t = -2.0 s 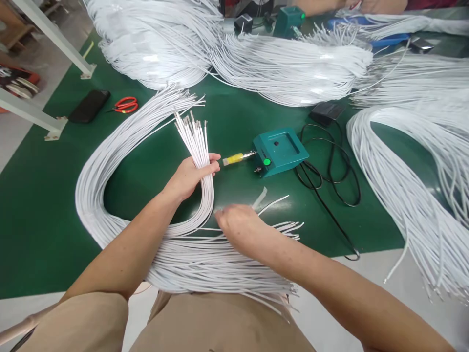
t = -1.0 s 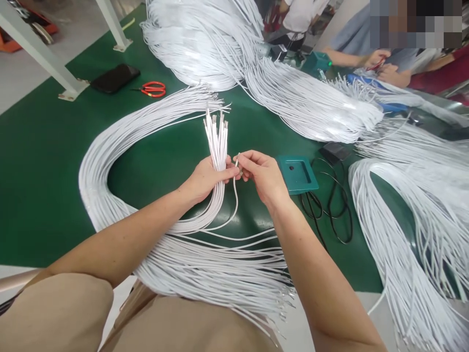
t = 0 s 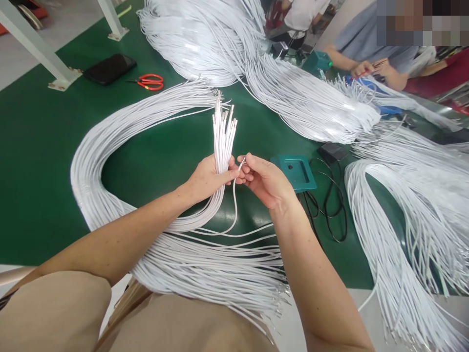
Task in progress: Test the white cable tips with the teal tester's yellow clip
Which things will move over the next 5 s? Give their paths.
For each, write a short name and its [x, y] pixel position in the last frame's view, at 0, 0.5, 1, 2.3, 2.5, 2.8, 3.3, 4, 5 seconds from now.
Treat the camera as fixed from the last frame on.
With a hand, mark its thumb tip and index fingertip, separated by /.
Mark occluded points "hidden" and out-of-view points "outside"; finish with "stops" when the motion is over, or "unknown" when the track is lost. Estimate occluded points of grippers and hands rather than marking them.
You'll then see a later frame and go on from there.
single white cable: [235, 198] [233, 198] [234, 198] [232, 200] [232, 200] [232, 200] [232, 200] [233, 201] [263, 225]
left hand: [242, 172]/[234, 168] [241, 174]/[232, 166] [242, 173]/[238, 157] [241, 176]/[243, 162] [241, 175]/[243, 161] [240, 175]/[241, 160] [238, 175]/[234, 161] [239, 179]/[235, 166] [241, 175]/[239, 169]
right hand: [248, 153]/[240, 160] [247, 148]/[241, 162] [243, 159]/[241, 162] [246, 168]/[242, 177] [248, 169]/[242, 171] [242, 164]/[240, 173] [255, 170]/[250, 169] [257, 169]/[253, 170] [226, 237]/[229, 239]

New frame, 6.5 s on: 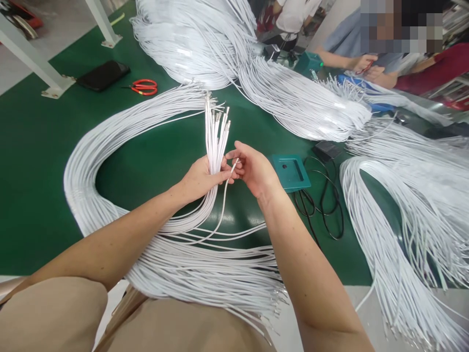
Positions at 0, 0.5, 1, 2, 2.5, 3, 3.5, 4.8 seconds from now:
left hand: [234, 173]/[227, 169] [232, 173]/[227, 167] [233, 174]/[225, 168] [234, 177]/[238, 159] [232, 177]/[231, 162] [233, 180]/[231, 166] [232, 180]/[229, 166] [235, 172]/[224, 168]
right hand: [234, 143]/[230, 156] [240, 154]/[234, 161] [237, 152]/[234, 163] [235, 164]/[234, 173] [251, 172]/[247, 171] [254, 169]/[249, 172] [266, 161]/[271, 150] [231, 157]/[227, 162]

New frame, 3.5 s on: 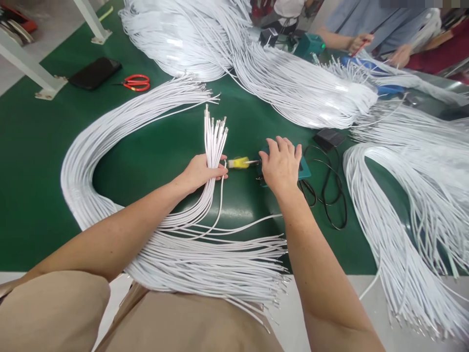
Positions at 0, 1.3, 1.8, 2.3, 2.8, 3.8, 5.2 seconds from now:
bundle of white cables: [213, 154] [204, 145] [207, 148] [206, 147] [208, 150] [212, 152] [213, 152]
right hand: [264, 152]/[268, 139] [224, 148]/[221, 154] [222, 130]/[223, 151] [231, 141]/[225, 152] [230, 157]/[227, 165] [235, 157]/[232, 162] [248, 162]/[245, 161]

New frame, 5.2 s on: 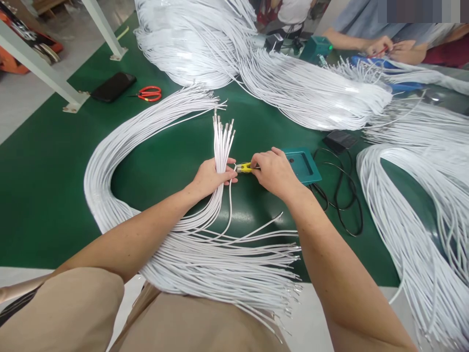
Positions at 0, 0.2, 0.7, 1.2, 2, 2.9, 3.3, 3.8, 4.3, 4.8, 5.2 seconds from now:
single white cable: [230, 200] [232, 201] [232, 202] [232, 202] [298, 247] hidden hidden hidden hidden hidden hidden
left hand: [239, 174]/[235, 163] [240, 175]/[235, 163] [239, 176]/[235, 166] [238, 173]/[234, 163] [237, 173]/[236, 165] [237, 171]/[229, 165] [236, 170]/[229, 167] stops
right hand: [256, 167]/[252, 166] [258, 167]/[254, 168] [259, 163]/[257, 160] [238, 183]/[235, 181] [237, 247]/[238, 255] [232, 153]/[234, 158] [238, 147]/[237, 157] [242, 143]/[237, 159] [245, 147]/[236, 157] [238, 155]/[233, 155] [236, 150]/[235, 160]

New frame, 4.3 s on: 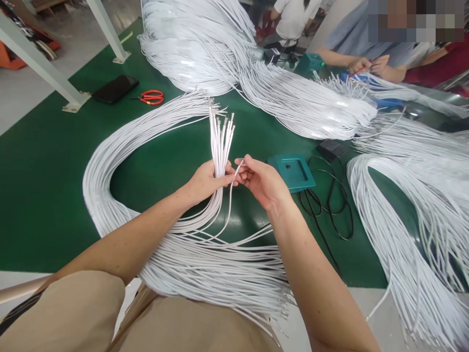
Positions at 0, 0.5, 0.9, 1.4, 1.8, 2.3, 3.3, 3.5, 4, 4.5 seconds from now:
single white cable: [230, 202] [230, 202] [231, 202] [229, 203] [228, 203] [229, 204] [230, 205] [229, 205] [229, 207] [230, 192]
left hand: [238, 177]/[232, 173] [238, 174]/[229, 172] [238, 176]/[230, 174] [237, 175]/[231, 167] [238, 177]/[230, 166] [237, 178]/[241, 163] [239, 180]/[235, 167] [237, 182]/[234, 168] [237, 182]/[234, 169] [239, 181]/[234, 173]
right hand: [247, 153]/[237, 162] [240, 160]/[235, 160] [238, 155]/[236, 165] [242, 162]/[241, 168] [245, 147]/[237, 168] [241, 167]/[238, 175] [254, 171]/[249, 171] [254, 170]/[248, 170] [268, 163]/[271, 151] [223, 219]/[224, 222]

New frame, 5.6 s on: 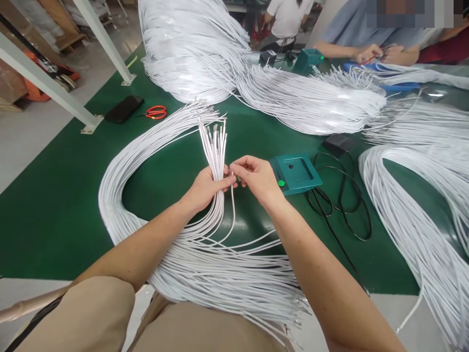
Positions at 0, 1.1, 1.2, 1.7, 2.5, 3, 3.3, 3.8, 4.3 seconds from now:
bundle of white cables: [217, 165] [219, 166] [221, 167] [223, 167] [228, 170] [222, 167] stops
left hand: [239, 179]/[228, 174] [238, 180]/[235, 166] [239, 181]/[237, 162] [239, 182]/[237, 171] stops
right hand: [231, 166]/[233, 169] [241, 163]/[237, 171] [237, 169]/[236, 173] [246, 174]/[245, 174] [259, 173]/[255, 174] [269, 165]/[271, 152] [246, 166]/[243, 174] [246, 173]/[246, 178] [244, 173]/[242, 177]

